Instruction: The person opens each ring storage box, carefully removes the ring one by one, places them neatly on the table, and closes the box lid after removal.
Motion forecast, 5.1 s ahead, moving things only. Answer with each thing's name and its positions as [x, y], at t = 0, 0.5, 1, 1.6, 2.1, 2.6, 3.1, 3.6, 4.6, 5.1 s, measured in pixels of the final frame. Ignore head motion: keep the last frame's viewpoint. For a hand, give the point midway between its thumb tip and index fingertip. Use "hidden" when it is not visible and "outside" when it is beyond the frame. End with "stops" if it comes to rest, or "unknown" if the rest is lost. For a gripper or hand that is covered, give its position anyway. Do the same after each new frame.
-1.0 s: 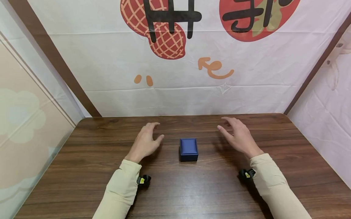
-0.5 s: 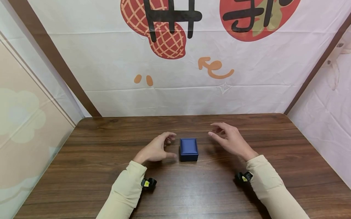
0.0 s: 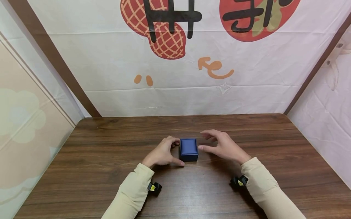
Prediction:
right hand: [193, 140] [187, 148] [185, 148] [186, 144] [187, 137] [187, 135] [191, 137] [189, 150] [182, 152] [182, 155]

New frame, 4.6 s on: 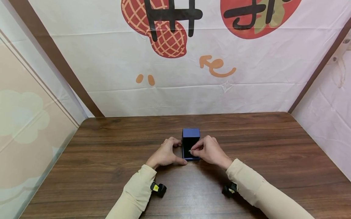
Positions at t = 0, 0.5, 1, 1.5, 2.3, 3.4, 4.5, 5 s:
small metal ring: [190, 151] [190, 152] [191, 160] [191, 175] stops
right hand: [183, 151] [184, 154] [185, 162] [187, 177] [184, 177] [191, 133] [189, 135] [188, 139]

